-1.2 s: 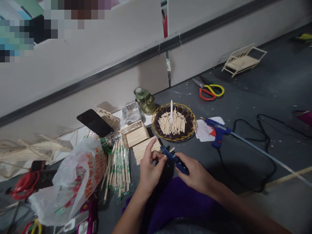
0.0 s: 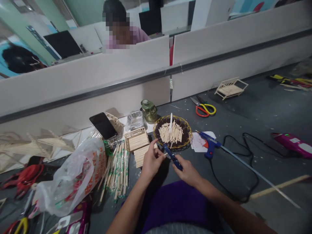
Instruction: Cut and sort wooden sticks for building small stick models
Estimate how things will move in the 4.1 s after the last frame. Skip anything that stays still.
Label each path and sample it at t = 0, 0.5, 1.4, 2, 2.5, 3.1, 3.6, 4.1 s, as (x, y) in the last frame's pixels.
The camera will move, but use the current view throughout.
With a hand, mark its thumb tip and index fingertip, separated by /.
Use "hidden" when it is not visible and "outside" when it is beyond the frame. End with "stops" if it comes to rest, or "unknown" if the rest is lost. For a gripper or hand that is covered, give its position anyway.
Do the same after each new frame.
blue cutting pliers: (173, 158) (174, 175) (173, 183) stops
short wooden stick piece: (165, 154) (152, 158) (153, 168) (150, 170) (153, 173) (153, 169) (154, 172) (152, 177)
left hand: (165, 155)/(158, 139) (149, 154)/(139, 145) (148, 168)/(143, 156) (149, 172)/(141, 158) (151, 173)/(147, 158) (153, 174)/(146, 159) (154, 180)/(146, 158) (153, 184)/(146, 160)
right hand: (174, 164)/(172, 161) (172, 180)/(171, 168) (153, 165)/(154, 165) (152, 166)/(152, 165) (151, 168)/(152, 169) (156, 164)/(155, 164) (156, 167)/(156, 167) (154, 172)/(155, 171)

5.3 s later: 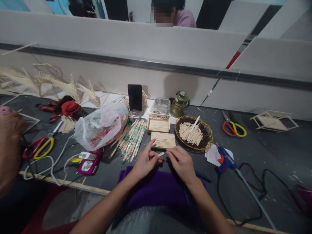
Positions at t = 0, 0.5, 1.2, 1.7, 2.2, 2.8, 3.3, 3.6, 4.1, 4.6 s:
short wooden stick piece: (161, 154) (150, 147) (152, 147) (160, 150) (156, 147) (161, 145) (160, 144) (160, 144) (162, 143) (163, 146)
long wooden stick: hidden hidden hidden hidden hidden hidden hidden (205, 132) (193, 138) (173, 141)
left hand: (161, 156)/(155, 140) (150, 147)/(143, 136) (152, 147)/(145, 136) (159, 151)/(155, 135) (157, 146)/(151, 135) (163, 145)/(155, 133) (162, 144)/(154, 132) (161, 144)/(154, 132) (163, 143)/(155, 132) (165, 145)/(157, 133)
right hand: (169, 153)/(165, 153) (169, 142)/(170, 144) (165, 141)/(164, 142) (164, 148)/(163, 150) (196, 133)/(195, 132) (204, 135)/(203, 137) (199, 134)/(199, 136) (205, 132)/(204, 133) (194, 135)/(195, 133) (174, 139)/(176, 140)

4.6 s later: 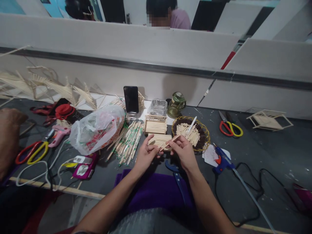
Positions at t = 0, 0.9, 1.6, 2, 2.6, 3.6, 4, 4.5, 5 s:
short wooden stick piece: (159, 148) (164, 151) (163, 153) (162, 150) (164, 153) (163, 152) (164, 152) (161, 152) (164, 153)
long wooden stick: (169, 143) (171, 145) (171, 146) (170, 146) (174, 147) (176, 148) (175, 149) (168, 155) (171, 153)
left hand: (161, 147)/(154, 136) (164, 153)/(158, 136) (164, 156)/(158, 136) (163, 152)/(155, 136) (164, 154)/(159, 137) (164, 155)/(158, 137) (164, 154)/(158, 137) (162, 150)/(155, 137) (164, 155)/(158, 140)
right hand: (170, 142)/(172, 142) (167, 146)/(165, 148) (166, 147)/(165, 150) (167, 148)/(164, 149) (166, 149)/(163, 152) (165, 152)/(163, 154) (167, 153)/(163, 153) (178, 158)/(170, 153) (178, 152)/(171, 147)

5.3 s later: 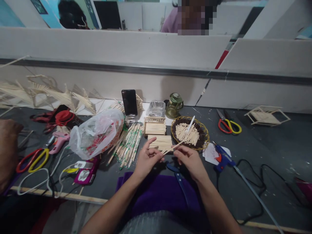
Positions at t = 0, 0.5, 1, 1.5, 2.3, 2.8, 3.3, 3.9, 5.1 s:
short wooden stick piece: (163, 151) (166, 155) (166, 157) (164, 156) (164, 155) (171, 154) (172, 152) (168, 155) (167, 156)
long wooden stick: (174, 147) (176, 148) (175, 148) (175, 147) (175, 148) (181, 149) (181, 148) (178, 147) (177, 149)
left hand: (164, 154)/(156, 138) (168, 158)/(161, 142) (166, 160)/(159, 139) (165, 159)/(159, 140) (161, 153)/(158, 137) (158, 143)/(163, 134) (158, 145)/(154, 131) (169, 155)/(161, 138) (167, 155)/(163, 143)
right hand: (174, 151)/(172, 147) (167, 153)/(166, 155) (167, 152)/(166, 154) (166, 152)/(166, 154) (168, 152)/(167, 154) (174, 152)/(172, 152) (175, 150)/(173, 151) (171, 151)/(171, 154) (170, 152)/(169, 154)

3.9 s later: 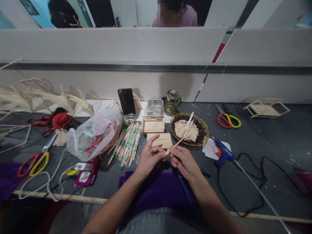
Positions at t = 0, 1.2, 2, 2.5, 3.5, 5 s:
blue cutting pliers: (179, 174) (179, 174) (178, 167) (180, 168) (174, 171) (173, 158)
long wooden stick: (176, 144) (176, 146) (172, 145) (169, 145) (179, 160) (177, 161)
left hand: (168, 153)/(159, 136) (165, 153)/(162, 141) (165, 155)/(158, 139) (163, 155)/(156, 142) (167, 167)/(163, 146) (168, 155)/(161, 143)
right hand: (170, 149)/(170, 152) (169, 150)/(168, 151) (175, 171)/(178, 154) (188, 179)/(183, 160) (180, 178)/(173, 166) (176, 169)/(174, 165)

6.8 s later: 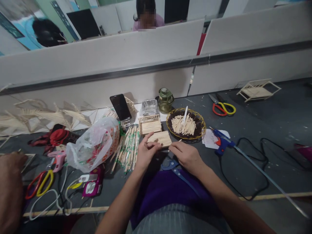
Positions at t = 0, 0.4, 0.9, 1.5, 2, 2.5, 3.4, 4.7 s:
short wooden stick piece: (161, 145) (164, 149) (166, 150) (170, 158) (170, 158) (168, 155) (157, 154) hidden
long wooden stick: (177, 143) (171, 143) (175, 149) (174, 151) (174, 151) (174, 150) (160, 150) (171, 159)
left hand: (162, 145)/(153, 133) (167, 152)/(161, 139) (168, 152)/(158, 137) (171, 163)/(163, 140) (170, 162)/(160, 139) (170, 158)/(160, 138) (158, 157)/(150, 141) (165, 165)/(163, 146)
right hand: (174, 151)/(169, 150) (169, 154)/(163, 150) (175, 150)/(175, 146) (171, 152)/(171, 155) (171, 153)/(171, 155) (169, 153)/(169, 155) (186, 173)/(175, 158) (176, 171)/(170, 163)

